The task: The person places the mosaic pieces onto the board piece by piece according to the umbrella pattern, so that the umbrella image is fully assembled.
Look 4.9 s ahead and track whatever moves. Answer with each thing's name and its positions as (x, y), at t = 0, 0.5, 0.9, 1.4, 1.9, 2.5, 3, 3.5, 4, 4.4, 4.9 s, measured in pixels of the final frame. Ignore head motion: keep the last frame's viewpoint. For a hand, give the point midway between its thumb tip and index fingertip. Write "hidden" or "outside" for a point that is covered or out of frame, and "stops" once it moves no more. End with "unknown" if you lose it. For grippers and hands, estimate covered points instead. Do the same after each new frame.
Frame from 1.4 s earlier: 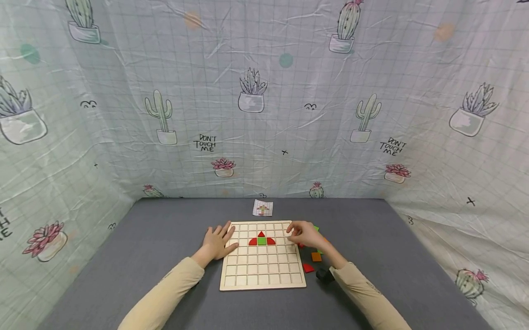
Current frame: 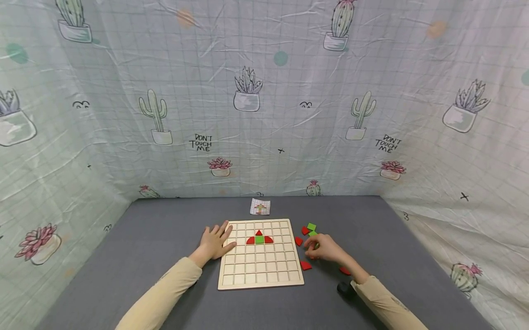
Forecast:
red quarter-circle tile: (298, 241) (298, 241) (298, 241) (298, 241) (299, 243) (299, 237) (282, 241) (262, 246) (245, 248) (241, 248) (240, 248)
right hand: (304, 252) (298, 243) (297, 244) (297, 242) (300, 243) (299, 239) (283, 243) (262, 249) (248, 249) (243, 250) (242, 250)

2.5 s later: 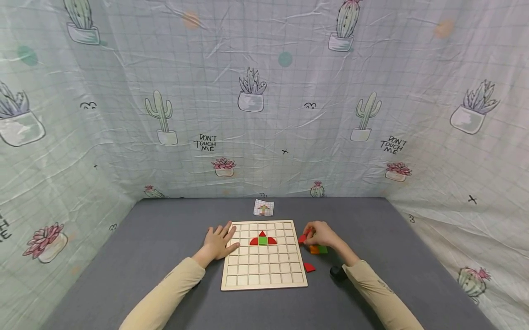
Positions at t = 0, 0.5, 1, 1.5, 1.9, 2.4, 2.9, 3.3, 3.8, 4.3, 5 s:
red quarter-circle tile: (303, 238) (286, 242) (265, 247) (249, 248) (245, 249) stops
right hand: (302, 241) (286, 244) (266, 250) (251, 250) (247, 251) (246, 251) (245, 251) (249, 247) (264, 244) (295, 248) (320, 250)

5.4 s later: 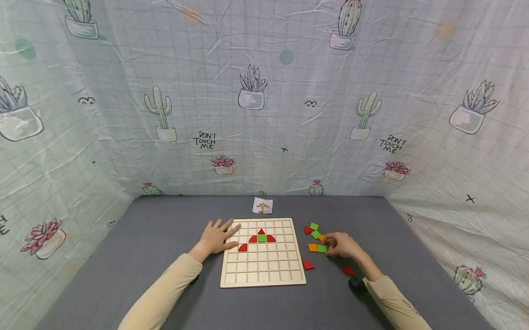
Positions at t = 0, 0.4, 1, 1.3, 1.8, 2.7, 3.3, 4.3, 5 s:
green square tile: (322, 248) (323, 250) (322, 249) (319, 248) (304, 248) (277, 247) (266, 246) (260, 247) (252, 246)
right hand: (321, 252) (324, 253) (326, 251) (322, 250) (308, 250) (278, 250) (269, 250) (262, 250) (255, 249)

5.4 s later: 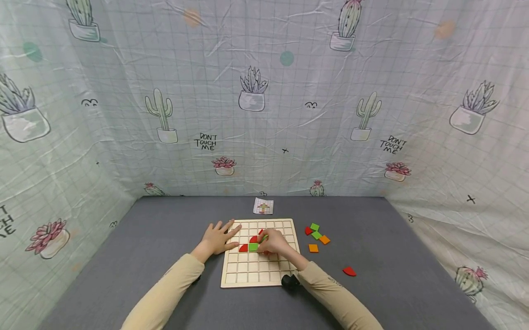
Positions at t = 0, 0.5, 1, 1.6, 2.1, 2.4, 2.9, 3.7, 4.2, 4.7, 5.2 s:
orange square tile: (313, 248) (313, 248) (313, 248) (313, 248) (313, 248) (313, 248) (313, 248) (311, 247) (305, 245) (296, 246) (284, 247)
right hand: (256, 249) (259, 246) (276, 249) (302, 246) (316, 247) (316, 249) (315, 251) (314, 249) (307, 248) (298, 249) (285, 250)

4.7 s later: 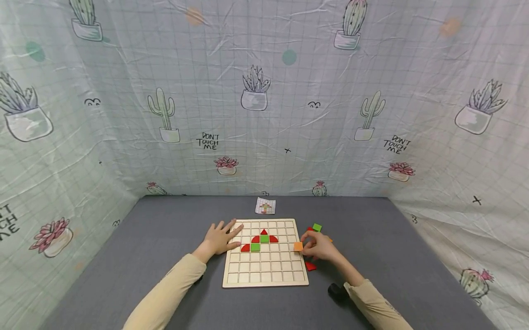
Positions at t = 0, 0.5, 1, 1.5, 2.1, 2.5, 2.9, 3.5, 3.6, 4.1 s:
orange square tile: (298, 247) (286, 247) (274, 247) (267, 247) stops
right hand: (300, 249) (287, 250) (276, 249) (269, 249) (266, 248) (266, 249) (267, 246) (280, 246) (284, 247) (306, 243)

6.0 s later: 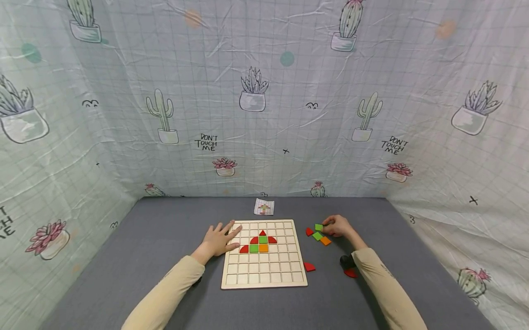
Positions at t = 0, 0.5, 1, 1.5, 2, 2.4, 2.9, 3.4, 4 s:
green square tile: (319, 227) (319, 228) (319, 226) (315, 231) (300, 241) (285, 245) (274, 247) stops
right hand: (321, 229) (321, 230) (321, 230) (318, 234) (301, 243) (287, 249) (276, 249) stops

